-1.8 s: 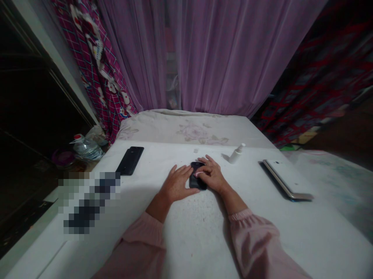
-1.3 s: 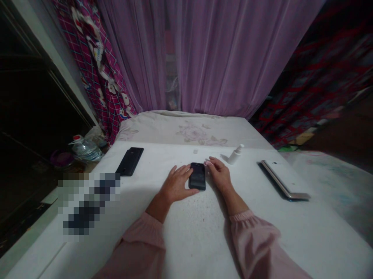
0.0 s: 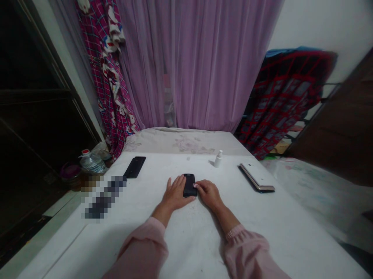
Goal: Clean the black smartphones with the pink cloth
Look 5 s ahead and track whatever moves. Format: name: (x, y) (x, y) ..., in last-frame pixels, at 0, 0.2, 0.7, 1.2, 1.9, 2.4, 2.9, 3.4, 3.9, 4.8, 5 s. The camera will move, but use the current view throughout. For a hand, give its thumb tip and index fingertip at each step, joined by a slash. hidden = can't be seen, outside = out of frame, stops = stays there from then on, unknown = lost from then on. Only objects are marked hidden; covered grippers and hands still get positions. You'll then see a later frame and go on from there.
pink cloth: (195, 186) (194, 181) (195, 175) (195, 181) (195, 178) (194, 182) (194, 177) (196, 187) (197, 174) (198, 177) (195, 174)
right hand: (196, 185)/(194, 185) (195, 181)/(193, 181) (194, 173)/(193, 175) (195, 180)/(194, 182) (195, 177)/(194, 179) (195, 181)/(194, 182) (194, 175)/(193, 178) (196, 185)/(195, 187) (199, 172)/(197, 174) (199, 175)/(197, 177) (196, 172)/(194, 174)

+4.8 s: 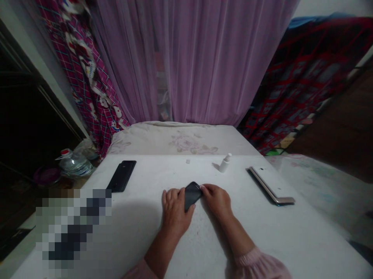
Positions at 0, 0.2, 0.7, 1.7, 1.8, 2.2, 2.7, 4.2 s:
pink cloth: (202, 188) (197, 183) (202, 189) (200, 185) (196, 182) (204, 190) (196, 183) (205, 195)
right hand: (202, 186)/(200, 187) (198, 182)/(196, 183) (202, 186)/(200, 188) (199, 184)/(198, 185) (197, 181)/(196, 182) (203, 189)/(201, 190) (197, 181)/(197, 182) (204, 194)/(201, 195)

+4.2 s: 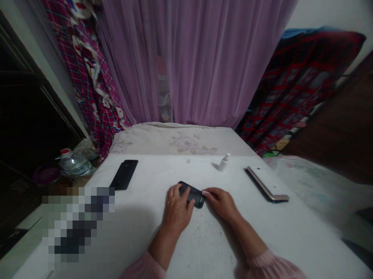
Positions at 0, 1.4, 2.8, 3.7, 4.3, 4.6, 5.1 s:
pink cloth: (205, 193) (204, 194) (189, 183) (191, 183) (212, 198) (213, 196) (221, 196)
left hand: (190, 200)/(189, 188) (192, 201)/(190, 187) (193, 203)/(191, 188) (193, 205)/(193, 189) (193, 206)/(194, 192) (201, 216)/(193, 192) (200, 218)/(193, 193)
right hand: (205, 192)/(202, 193) (203, 192)/(201, 193) (188, 181)/(186, 183) (190, 183)/(189, 184) (209, 191)/(206, 192) (211, 191)/(207, 191) (225, 187)/(218, 185)

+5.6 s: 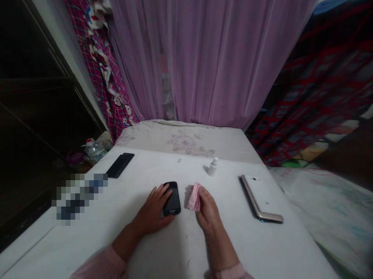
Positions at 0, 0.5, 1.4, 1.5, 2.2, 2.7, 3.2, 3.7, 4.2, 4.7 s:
pink cloth: (194, 198) (197, 199) (178, 209) (178, 210) (178, 186) (178, 206) (182, 199) (182, 197) (182, 194) (180, 192)
left hand: (171, 215)/(173, 192) (169, 214)/(173, 193) (174, 216)/(168, 189) (174, 216)/(168, 189) (173, 215)/(169, 188) (172, 214)/(168, 188) (164, 216)/(171, 189) (172, 208)/(171, 188) (169, 208)/(173, 190) (168, 205)/(170, 190)
right hand: (198, 188)/(195, 185) (198, 189)/(196, 187) (178, 198)/(178, 201) (177, 199)/(176, 202) (178, 181)/(178, 184) (178, 196)/(177, 200) (182, 190)/(182, 193) (182, 188)/(181, 191) (181, 190)/(180, 195) (178, 189)/(178, 191)

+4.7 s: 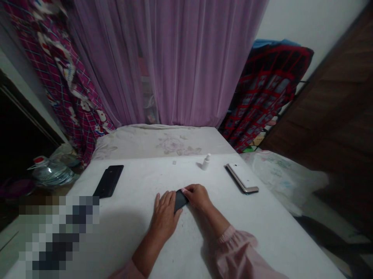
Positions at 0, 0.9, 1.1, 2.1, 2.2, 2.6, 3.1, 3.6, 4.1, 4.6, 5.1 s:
pink cloth: (185, 191) (181, 189) (179, 189) (179, 188) (179, 188) (193, 212) (208, 208) (200, 209) (189, 206) (176, 191) (186, 203)
left hand: (177, 207)/(176, 192) (177, 208)/(177, 193) (177, 208)/(177, 193) (177, 207)/(177, 193) (177, 207)/(177, 193) (177, 206)/(176, 192) (173, 218)/(182, 204) (184, 220)/(178, 196) (183, 220)/(173, 195) stops
right hand: (183, 189)/(182, 192) (180, 188)/(180, 191) (179, 189)/(180, 192) (177, 190)/(178, 191) (178, 189)/(179, 191) (187, 198)/(190, 208) (205, 200)/(202, 199) (195, 198)/(194, 202) (187, 203)/(185, 205) (175, 190)/(174, 192) (185, 201)/(184, 204)

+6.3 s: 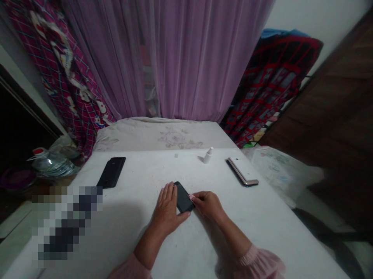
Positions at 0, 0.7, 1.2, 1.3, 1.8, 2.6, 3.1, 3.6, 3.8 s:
pink cloth: (193, 198) (177, 180) (194, 190) (193, 191) (184, 184) (183, 183) (193, 190) (210, 194) (210, 194)
left hand: (186, 211)/(177, 186) (184, 214)/(179, 186) (180, 208)/(175, 190) (183, 208)/(177, 190) (182, 209)/(180, 190) (182, 208)/(182, 189) (182, 207)/(181, 189) (182, 202)/(180, 188) (177, 208)/(181, 198)
right hand: (190, 194)/(189, 198) (177, 179)/(178, 181) (191, 185)/(191, 192) (191, 186)/(190, 192) (182, 183)/(181, 184) (182, 182)/(181, 183) (190, 188)/(190, 190) (206, 186)/(205, 187) (206, 186)/(204, 186)

